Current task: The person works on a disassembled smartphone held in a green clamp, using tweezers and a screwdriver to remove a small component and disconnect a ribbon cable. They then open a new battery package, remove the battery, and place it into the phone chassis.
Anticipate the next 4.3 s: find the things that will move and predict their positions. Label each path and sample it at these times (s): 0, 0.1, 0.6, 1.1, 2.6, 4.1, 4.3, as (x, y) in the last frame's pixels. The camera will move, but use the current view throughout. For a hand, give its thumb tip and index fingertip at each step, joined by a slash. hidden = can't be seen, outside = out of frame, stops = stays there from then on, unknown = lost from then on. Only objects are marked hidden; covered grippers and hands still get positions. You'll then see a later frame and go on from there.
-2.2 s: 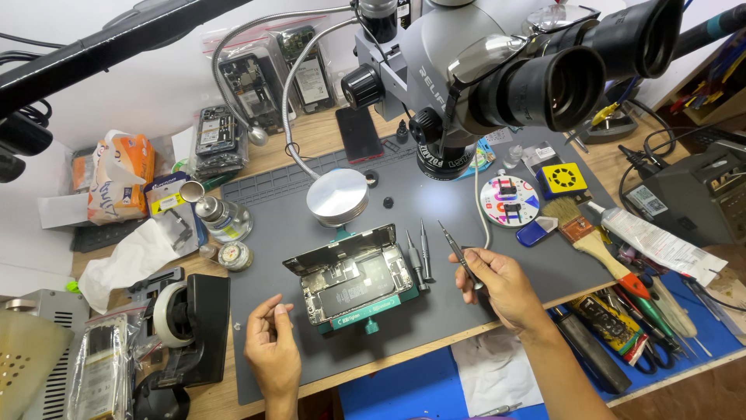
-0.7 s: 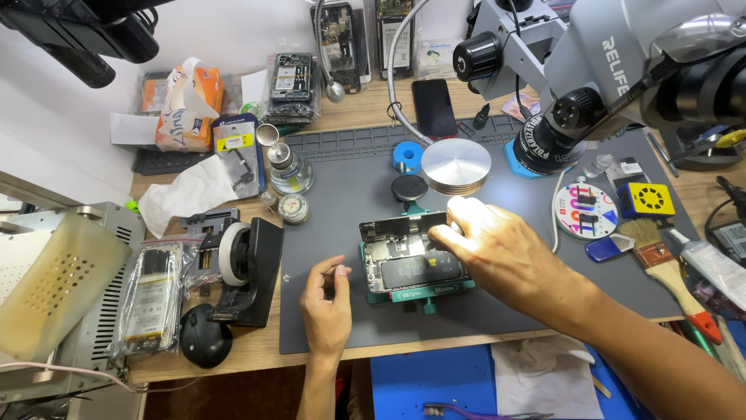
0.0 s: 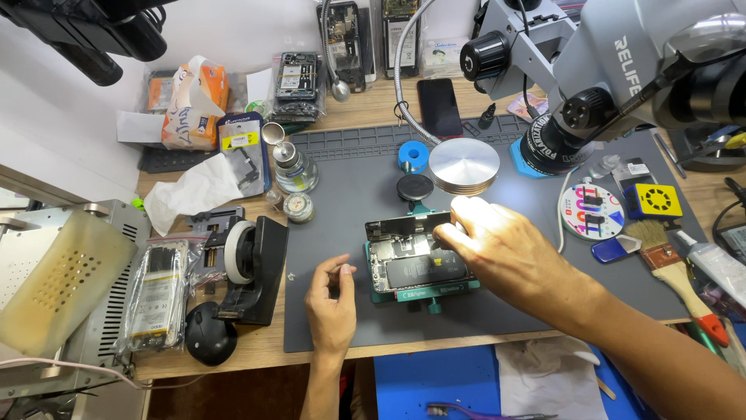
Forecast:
slim gray precision screwdriver: hidden hidden hidden hidden hidden (577, 253) (537, 254)
left hand: (344, 270)/(347, 259) (344, 271)/(347, 259) (340, 270)/(345, 260) (421, 266)/(421, 261) (431, 253)/(424, 254) (357, 272)/(360, 275) (338, 280)/(337, 277)
right hand: (469, 231)/(464, 246) (469, 233)/(462, 247) (450, 231)/(447, 244) (447, 235)/(441, 238) (448, 242)/(446, 227) (587, 254)/(579, 248) (552, 257)/(544, 252)

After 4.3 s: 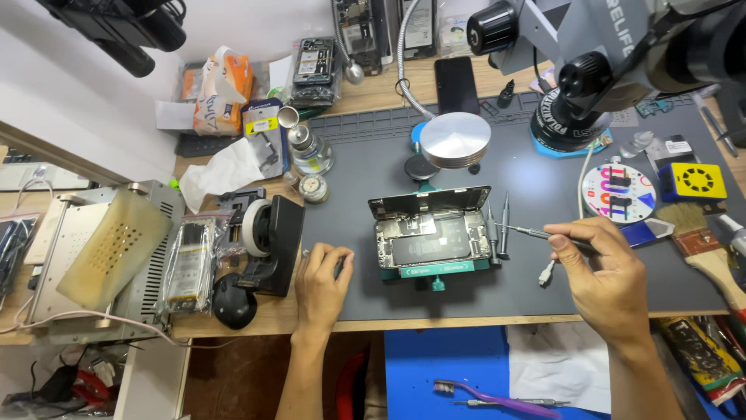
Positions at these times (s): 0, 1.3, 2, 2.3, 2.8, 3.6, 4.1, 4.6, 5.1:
slim gray precision screwdriver: (542, 236) (461, 226) hidden hidden hidden hidden hidden hidden (489, 219)
left hand: (348, 258)/(347, 256) (444, 279)/(434, 272) (448, 278)/(433, 270) (448, 278)/(435, 269) (445, 278)/(433, 272) (434, 250)/(429, 239) (430, 247)/(423, 234) (424, 243)/(422, 230) (418, 239)/(417, 241)
right hand: (558, 239)/(550, 233) (463, 224)/(467, 220) (426, 224)/(459, 221) (454, 210)/(444, 217) (424, 211)/(451, 216) (459, 222)/(439, 217) (449, 228)/(439, 213) (461, 219)/(459, 212) (474, 224)/(472, 224)

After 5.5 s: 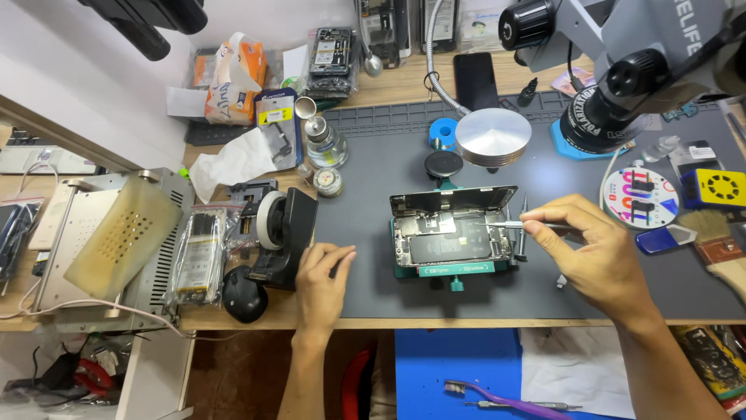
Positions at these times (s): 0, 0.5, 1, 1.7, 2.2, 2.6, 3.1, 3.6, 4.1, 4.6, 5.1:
slim gray precision screwdriver: (530, 225) (532, 227) (557, 235) (594, 245) (597, 245) (592, 245) (597, 246) (589, 242) (587, 242) (605, 230) (600, 232)
left hand: (351, 256)/(353, 247) (358, 258)/(364, 244) (366, 254)/(369, 242) (455, 233)/(450, 240) (452, 234)/(446, 235) (451, 233)/(445, 238) (451, 229)/(451, 232) (351, 249)/(353, 251) (356, 252)/(357, 253) (372, 244)/(380, 233) (356, 250)/(360, 238)
right hand: (530, 227)/(526, 222) (544, 229)/(540, 225) (568, 233)/(561, 226) (607, 241)/(597, 240) (609, 245)/(601, 242) (609, 245)/(599, 242) (608, 246)/(600, 243) (606, 242)/(600, 240) (603, 241)/(596, 240) (624, 240)/(613, 228) (606, 241)/(608, 230)

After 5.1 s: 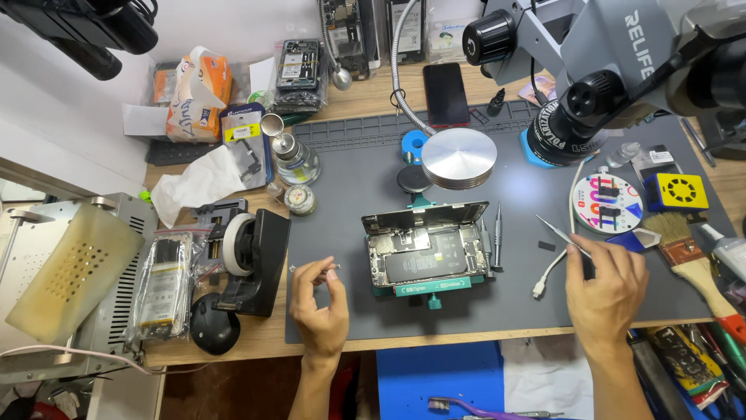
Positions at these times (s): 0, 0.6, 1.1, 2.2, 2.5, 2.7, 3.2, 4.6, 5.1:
left hand: (328, 273)/(331, 261) (324, 270)/(329, 258) (325, 270)/(329, 259) (327, 270)/(331, 259) (329, 271)/(330, 260) (328, 270)/(330, 259) (331, 270)/(333, 260) (404, 258)/(419, 260) (425, 249)/(427, 245)
right hand: (575, 248)/(576, 238) (532, 249)/(527, 244) (432, 242)/(436, 242) (438, 242)/(439, 254) (435, 241)/(441, 254) (444, 242)/(450, 253) (515, 237)/(510, 234) (546, 251)/(543, 248) (544, 252)/(542, 251)

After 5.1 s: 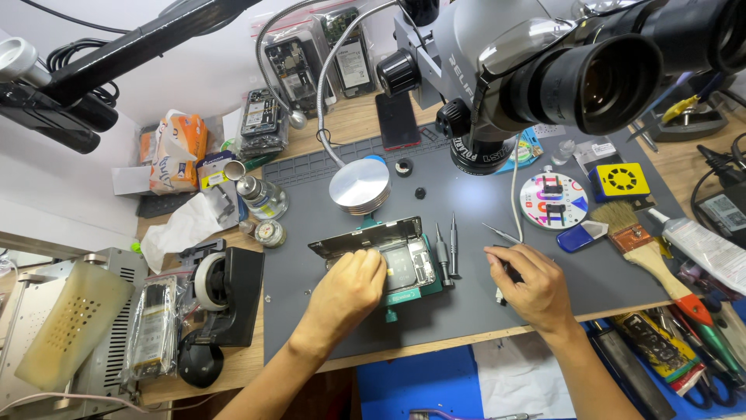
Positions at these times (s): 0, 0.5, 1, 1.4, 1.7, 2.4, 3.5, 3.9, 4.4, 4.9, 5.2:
left hand: (376, 266)/(378, 261) (378, 266)/(375, 268) (377, 268)/(374, 268) (374, 264)/(372, 260) (376, 264)/(376, 258) (380, 277)/(381, 259) (352, 281)/(359, 258) (304, 290)/(313, 277) (292, 298)/(297, 286) stops
right hand: (490, 255)/(488, 254) (489, 254)/(487, 254) (488, 254)/(486, 254) (488, 255)/(486, 254) (488, 255)/(486, 254) (492, 256)/(488, 250) (493, 256)/(488, 252) (492, 254)/(487, 249) (400, 269)/(387, 261) (404, 260)/(389, 260) (393, 262)/(395, 263)

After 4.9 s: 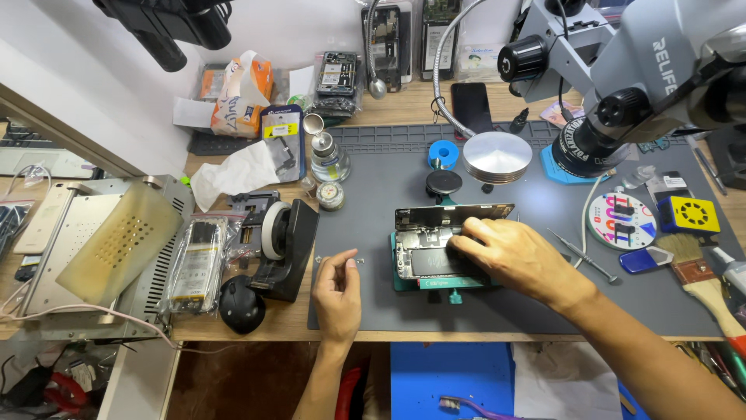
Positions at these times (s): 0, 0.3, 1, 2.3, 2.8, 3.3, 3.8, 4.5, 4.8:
small clear plastic bag: hidden hidden hidden hidden (206, 256) (370, 303) (395, 304) (414, 320) (545, 274)
left hand: (349, 263)/(356, 253) (346, 263)/(353, 254) (353, 266)/(359, 256) (239, 264)/(222, 242) (210, 262)/(208, 252) (363, 309)/(366, 297) (362, 268)/(360, 264) (358, 264)/(357, 266) (394, 272)/(394, 278)
right hand: (475, 247)/(460, 244) (467, 246)/(467, 248) (464, 290)/(457, 281) (307, 376)/(298, 368) (352, 334)/(345, 329) (372, 318)/(373, 320) (404, 318)/(403, 315) (426, 331)/(427, 330) (546, 289)/(552, 293)

